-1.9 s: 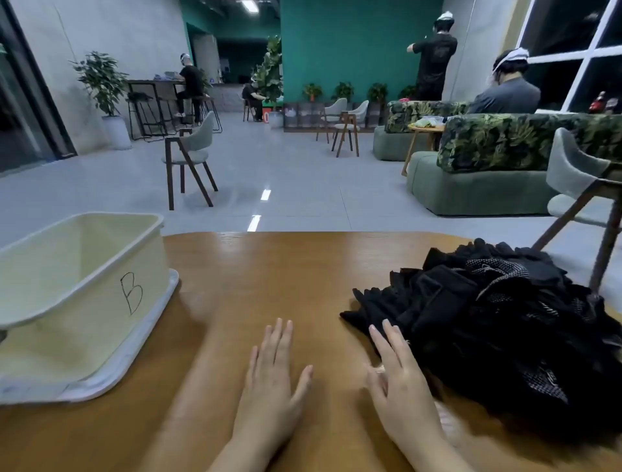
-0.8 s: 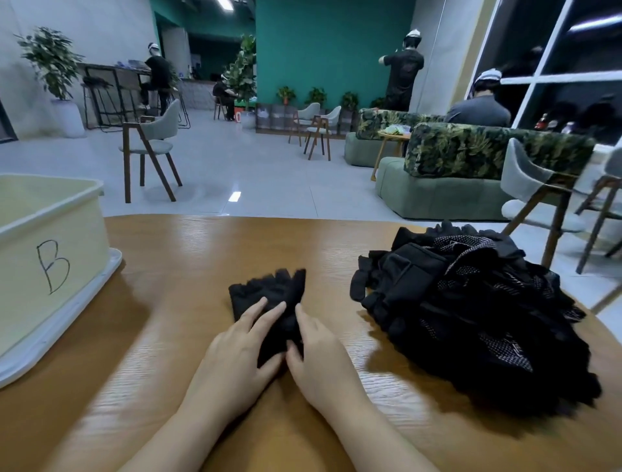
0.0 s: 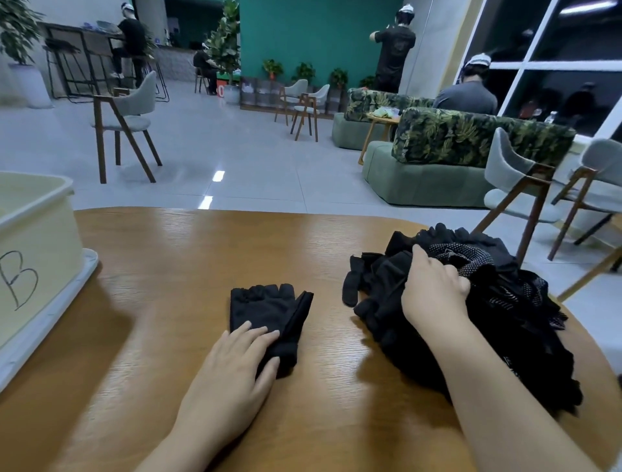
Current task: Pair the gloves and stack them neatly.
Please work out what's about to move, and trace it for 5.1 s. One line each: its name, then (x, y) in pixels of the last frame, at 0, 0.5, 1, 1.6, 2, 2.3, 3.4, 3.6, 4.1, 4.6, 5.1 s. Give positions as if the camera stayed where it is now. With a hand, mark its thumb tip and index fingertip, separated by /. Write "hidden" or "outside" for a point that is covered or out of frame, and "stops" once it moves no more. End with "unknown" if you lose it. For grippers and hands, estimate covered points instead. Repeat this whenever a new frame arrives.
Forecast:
black fingerless glove: (269, 321) (269, 321) (269, 321) (269, 321) (269, 321) (269, 321) outside outside (182, 464) (104, 433) (84, 457)
black fingerless glove with logo: (394, 272) (350, 297) (315, 332) (278, 405) outside outside (224, 461) outside (168, 417) (81, 401) (85, 409)
left hand: (277, 364)/(280, 317) (278, 393)/(289, 344) (279, 453)/(289, 433) (254, 439)/(212, 375) outside outside outside outside (115, 468)/(170, 437) (101, 452)/(103, 375) outside/(231, 424)
right hand: (416, 279)/(424, 238) (387, 297)/(376, 284) (347, 316)/(344, 295) (308, 409)/(288, 386) (296, 467)/(329, 392) (335, 471)/outside outside/(284, 469) outside/(294, 456) outside/(243, 437) outside/(255, 431) (355, 462)/(361, 395)

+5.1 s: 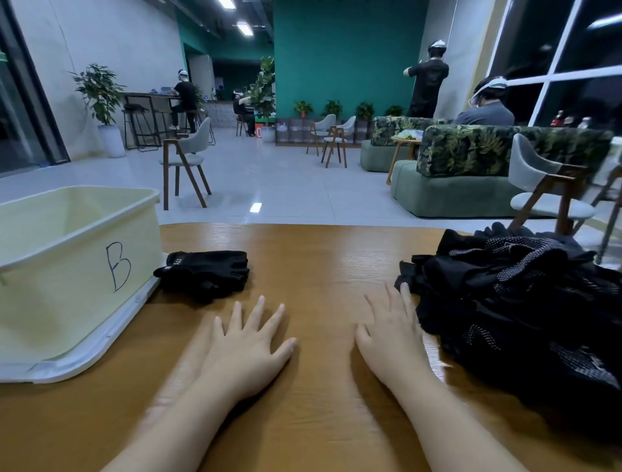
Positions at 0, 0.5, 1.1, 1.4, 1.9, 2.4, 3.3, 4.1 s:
black fingerless glove: hidden (453, 277) (441, 267) (365, 310) (355, 337) (375, 342) stops
left hand: (295, 335)/(283, 299) (348, 353)/(339, 315) (347, 350)/(336, 307) (330, 342)/(322, 279) (321, 347)/(347, 319) (368, 377)/(362, 337) (348, 356)/(351, 317) (355, 356)/(364, 324)
right hand: (362, 315)/(366, 281) (432, 289)/(433, 263) (412, 292)/(440, 256) (366, 329)/(355, 299) (387, 330)/(367, 315) (470, 301)/(461, 272) (497, 270)/(496, 256) (553, 262)/(568, 246)

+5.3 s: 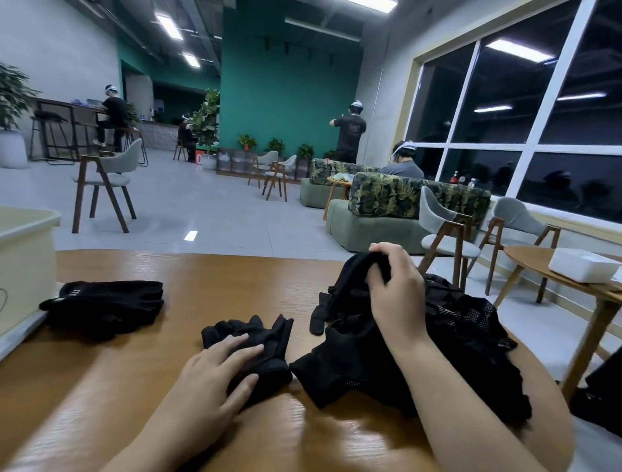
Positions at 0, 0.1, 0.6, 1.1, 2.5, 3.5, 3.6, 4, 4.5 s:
black fingerless glove: (253, 355) (253, 355) (253, 355) (253, 355) (242, 374) (189, 349) (181, 344) (146, 303) (109, 309)
black fingerless glove with logo: (356, 279) (326, 281) (265, 322) (267, 331) (251, 340) (187, 323) (179, 317) (154, 275) (115, 283)
left hand: (260, 375)/(269, 348) (257, 373)/(260, 339) (256, 361)/(251, 309) (227, 353)/(247, 343) (205, 364)/(239, 345) (172, 307)/(195, 273) (165, 309)/(172, 279) (133, 256)/(123, 237) (104, 253)/(77, 232)
right hand: (375, 262)/(372, 250) (344, 274)/(344, 260) (274, 331)/(272, 315) (297, 338)/(285, 320) (279, 350)/(264, 343) (199, 324)/(215, 313) (194, 312)/(215, 302) (181, 259)/(199, 252) (143, 271)/(166, 254)

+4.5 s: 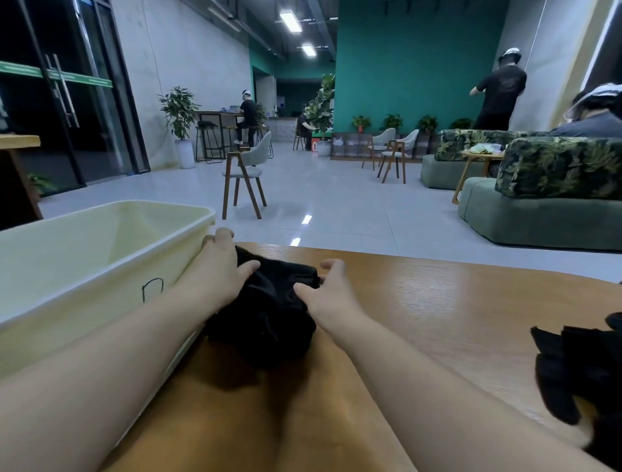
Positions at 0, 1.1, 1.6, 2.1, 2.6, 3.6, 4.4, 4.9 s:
left hand: (256, 257)/(231, 232) (325, 324)/(327, 274) (496, 458)/(464, 348) outside (430, 437)/(445, 412) (416, 457)/(444, 447) (412, 405)/(398, 361) (390, 362)/(394, 364)
right hand: (296, 282)/(318, 258) (343, 344)/(338, 299) (552, 442)/(550, 389) (536, 463)/(536, 435) (480, 465)/(476, 466) (484, 448)/(477, 428) (485, 446)/(473, 429) (537, 428)/(551, 384)

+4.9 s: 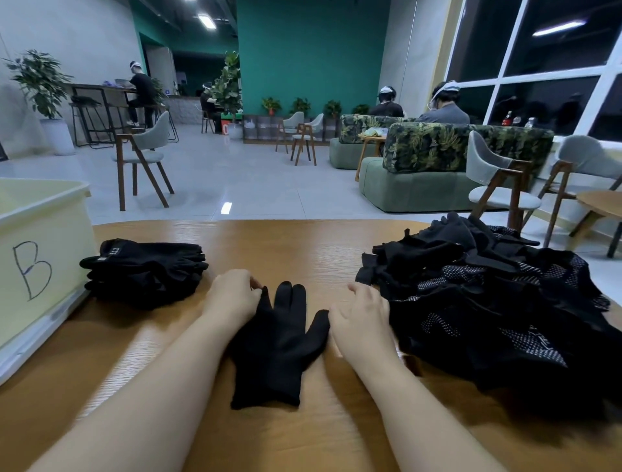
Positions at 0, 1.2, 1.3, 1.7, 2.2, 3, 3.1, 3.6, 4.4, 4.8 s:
black glove with white grip dots: hidden hidden (412, 259) (338, 286) (311, 305) (315, 224) (314, 264) (328, 284) (338, 285) (338, 285)
left hand: (258, 287)/(262, 289) (312, 361)/(303, 301) (313, 364)/(303, 300) (312, 362)/(304, 304) (292, 325)/(300, 307) (289, 326)/(283, 294) (289, 325)/(283, 294) (311, 348)/(315, 312) (320, 368)/(330, 322) (318, 363)/(328, 322)
right hand: (336, 300)/(350, 276) (415, 260)/(415, 242) (410, 264)/(402, 261) (339, 297)/(324, 274) (320, 322)/(295, 287) (321, 241)/(328, 236) (329, 273)/(332, 267) (371, 304)/(333, 283) (458, 312)/(460, 292) (452, 314)/(452, 300)

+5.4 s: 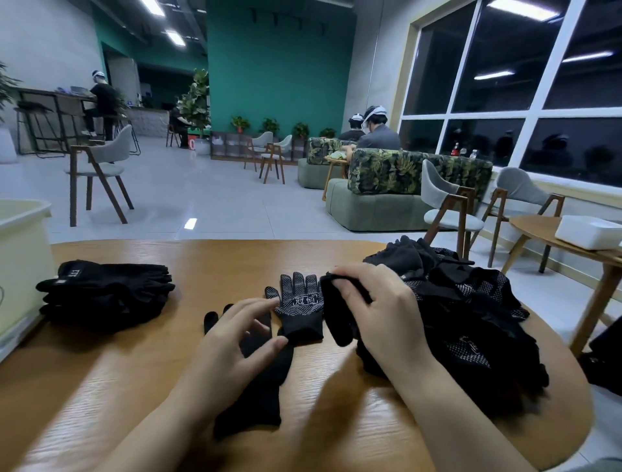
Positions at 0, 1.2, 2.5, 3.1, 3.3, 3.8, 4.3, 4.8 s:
black glove with white grip dots: (343, 307) (249, 336) (270, 296) (291, 306) stops
black glove with white grip dots: hidden hidden hidden hidden hidden (393, 315) (378, 312) (324, 336)
left hand: (290, 341)/(287, 304) (230, 366)/(232, 360) (236, 412)/(237, 355) (238, 414)/(247, 393) (247, 417)/(253, 390) (254, 435)/(259, 391) (256, 431)/(250, 401) (257, 383)/(252, 377)
right hand: (340, 277)/(332, 269) (280, 357)/(262, 349) (297, 306)/(279, 292) (355, 321)/(336, 318) (396, 314)/(384, 297) (435, 286)/(456, 271) (386, 319)/(369, 287) (346, 321)/(330, 307)

